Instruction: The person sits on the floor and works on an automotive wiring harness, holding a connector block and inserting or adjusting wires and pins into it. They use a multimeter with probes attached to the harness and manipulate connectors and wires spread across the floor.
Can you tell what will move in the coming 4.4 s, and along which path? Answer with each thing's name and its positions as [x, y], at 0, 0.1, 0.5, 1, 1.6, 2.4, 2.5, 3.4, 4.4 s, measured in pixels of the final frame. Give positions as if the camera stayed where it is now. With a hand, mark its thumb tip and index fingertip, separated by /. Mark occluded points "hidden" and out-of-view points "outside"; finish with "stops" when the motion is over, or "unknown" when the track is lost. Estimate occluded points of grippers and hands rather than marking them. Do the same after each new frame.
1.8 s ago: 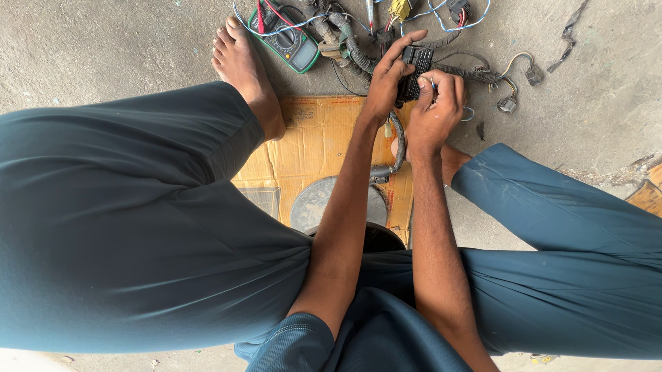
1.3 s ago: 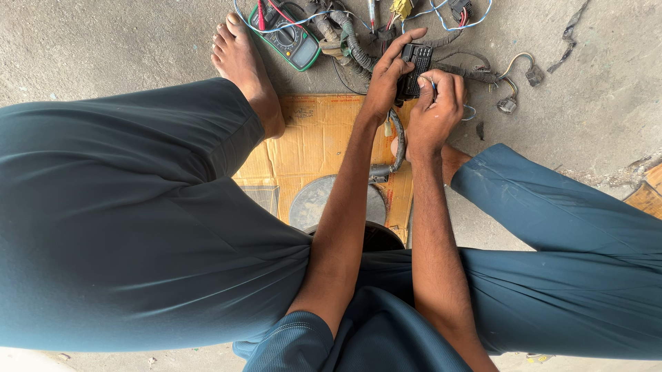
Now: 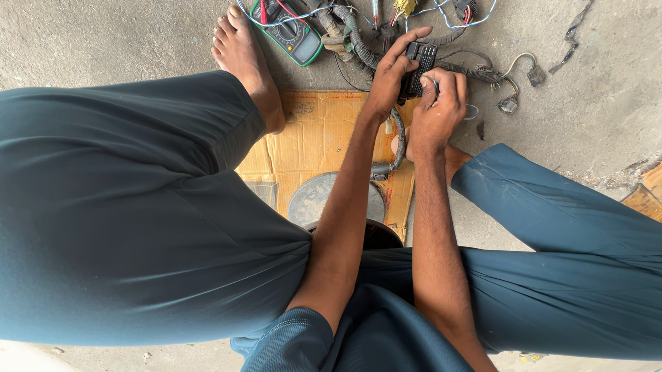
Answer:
black multi-pin connector block: [419, 67] [421, 57] [418, 57] outside outside outside outside [492, 28] [472, 25]
blue and white twisted wire: [473, 112] [476, 98] [467, 105] [502, 17] [470, 11] [431, 4] [462, 11] hidden [467, 78]
left hand: [410, 61]/[428, 27] [411, 53]/[430, 18] [408, 48]/[428, 13] outside outside outside outside [493, 39]/outside outside
right hand: [425, 77]/[428, 75] [425, 69]/[428, 65] [424, 68]/[427, 66] outside outside outside outside [505, 42]/[511, 44] [483, 38]/[487, 31]

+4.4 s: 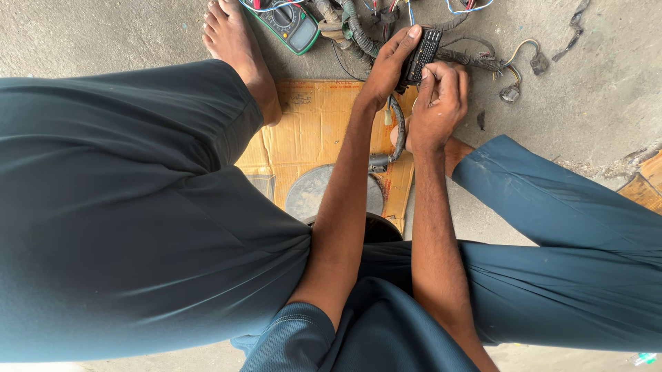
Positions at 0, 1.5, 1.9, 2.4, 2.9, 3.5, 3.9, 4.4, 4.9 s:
black multi-pin connector block: [422, 55] [422, 64] [424, 66] [428, 61] [429, 62] [433, 58] stops
blue and white twisted wire: [415, 104] [414, 117] [413, 121] [416, 115] [418, 117] [422, 112] stops
left hand: [419, 25]/[436, 31] [416, 38]/[436, 37] [420, 40]/[437, 36] [421, 35]/[441, 32] [425, 35]/[442, 34] [427, 27]/[444, 28] [429, 26]/[447, 30] [427, 26]/[446, 33] [424, 20]/[442, 35]
right hand: [427, 71]/[430, 65] [428, 85]/[428, 81] [427, 85]/[429, 82] [432, 82]/[434, 78] [431, 82]/[434, 80] [437, 80]/[439, 76] [439, 81]/[442, 79] [436, 80]/[440, 76] [436, 79]/[439, 75]

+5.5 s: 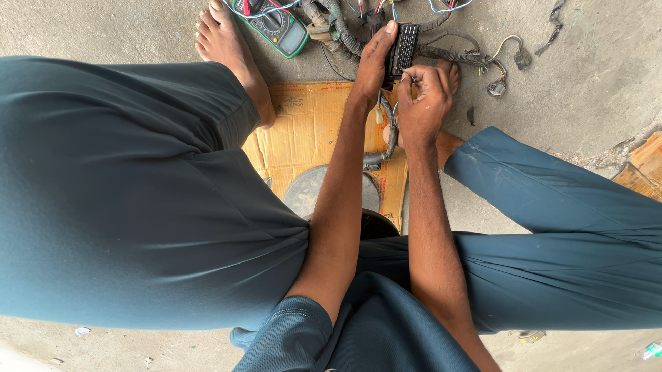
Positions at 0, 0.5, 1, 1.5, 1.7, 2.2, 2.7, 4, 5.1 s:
black multi-pin connector block: [402, 52] [410, 46] [412, 45] [411, 47] [410, 48] [411, 46] [411, 47] [410, 51] [417, 57]
blue and white twisted wire: [396, 106] [402, 98] [407, 96] [403, 96] [403, 97] [403, 97] [402, 99] [403, 104] [409, 110]
left hand: [392, 21]/[411, 34] [402, 16]/[421, 21] [404, 15]/[422, 20] [412, 23]/[421, 25] [411, 22]/[421, 23] [412, 21]/[422, 22] [414, 22]/[423, 22] [414, 28]/[422, 23] [425, 38]/[428, 30]
right hand: [406, 75]/[409, 68] [411, 65]/[415, 63] [412, 64]/[416, 62] [411, 67]/[416, 65] [410, 67]/[413, 63] [415, 70]/[417, 66] [412, 71]/[416, 67] [411, 78]/[415, 73] [417, 82]/[421, 80]

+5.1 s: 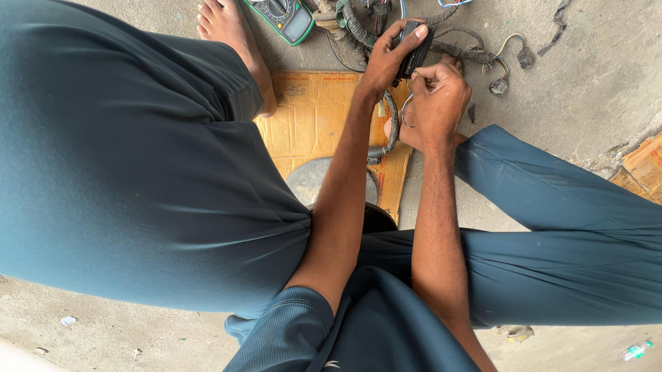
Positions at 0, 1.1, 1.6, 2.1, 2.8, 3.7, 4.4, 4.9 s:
black multi-pin connector block: [415, 50] [414, 50] [415, 54] [439, 123] stops
blue and white twisted wire: [405, 102] [406, 104] [408, 103] [459, 80] [447, 96] [423, 101] [412, 95] [382, 90]
left hand: [423, 30]/[427, 23] [422, 28]/[427, 24] [427, 28]/[430, 27] [468, 51]/[482, 42] [445, 92]/[444, 96] [428, 101]/[422, 103] [419, 78]/[410, 86] [387, 58]/[384, 65]
right hand: [414, 75]/[418, 73] [413, 78]/[417, 77] [416, 80]/[421, 74] [492, 78]/[488, 70] [458, 92]/[452, 86] [439, 100]/[443, 98] [432, 80]/[431, 65] [452, 70]/[449, 68]

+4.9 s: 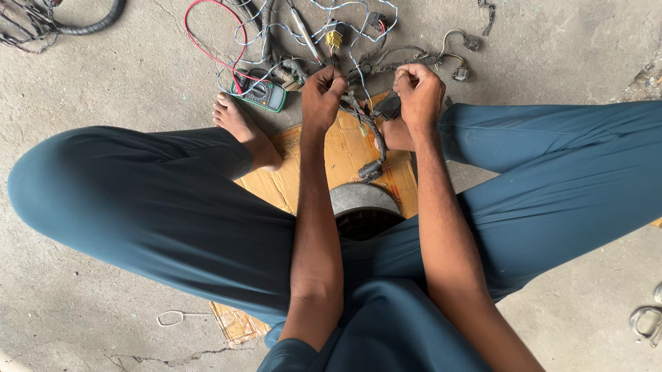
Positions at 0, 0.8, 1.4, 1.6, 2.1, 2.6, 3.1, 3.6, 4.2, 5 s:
blue and white twisted wire: [350, 105] [354, 107] [356, 107] [356, 107] [360, 108] [376, 103] [364, 113] [373, 109] [372, 113] [367, 112]
left hand: [342, 82]/[343, 88] [353, 98]/[351, 96] [356, 93]/[355, 95] [355, 92]/[356, 95] [370, 87]/[372, 92] [380, 93]/[380, 87] [363, 85]/[362, 83] [378, 97]/[375, 93] [378, 90]/[378, 102] [366, 90]/[369, 100]
right hand: [398, 69]/[396, 69] [361, 85]/[363, 80] [361, 82]/[361, 75] [366, 80]/[366, 74] [370, 80]/[368, 75] [391, 85]/[393, 82] [443, 57]/[444, 54] [388, 96]/[385, 85] [389, 93]/[388, 86] [384, 93]/[376, 78]

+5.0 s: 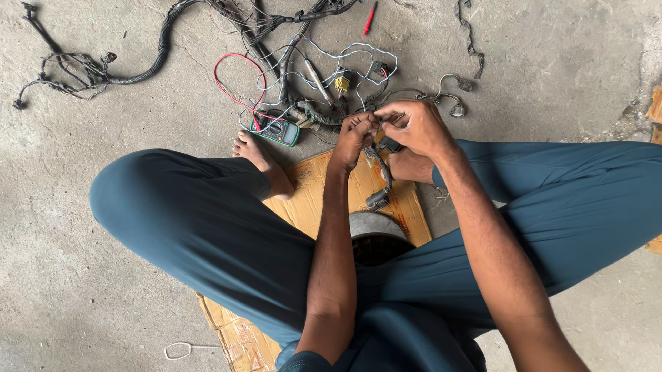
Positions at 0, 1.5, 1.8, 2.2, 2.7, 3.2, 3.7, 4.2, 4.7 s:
blue and white twisted wire: [372, 142] [369, 145] [370, 146] [365, 141] [368, 140] [365, 140] [374, 127] [388, 115] [403, 111]
left hand: [371, 123]/[374, 131] [365, 124]/[366, 133] [369, 126]/[371, 133] [356, 123]/[352, 128] [361, 122]/[360, 130] [358, 115]/[361, 121] [372, 109]/[370, 108] [396, 106]/[382, 93] [385, 107]/[373, 108]
right hand: [387, 125]/[379, 112] [377, 127]/[375, 124] [385, 126]/[385, 126] [410, 98]/[406, 99] [377, 120]/[372, 120] [405, 104]/[400, 103] [375, 107]/[371, 104] [399, 104]/[397, 99] [410, 79]/[412, 82]

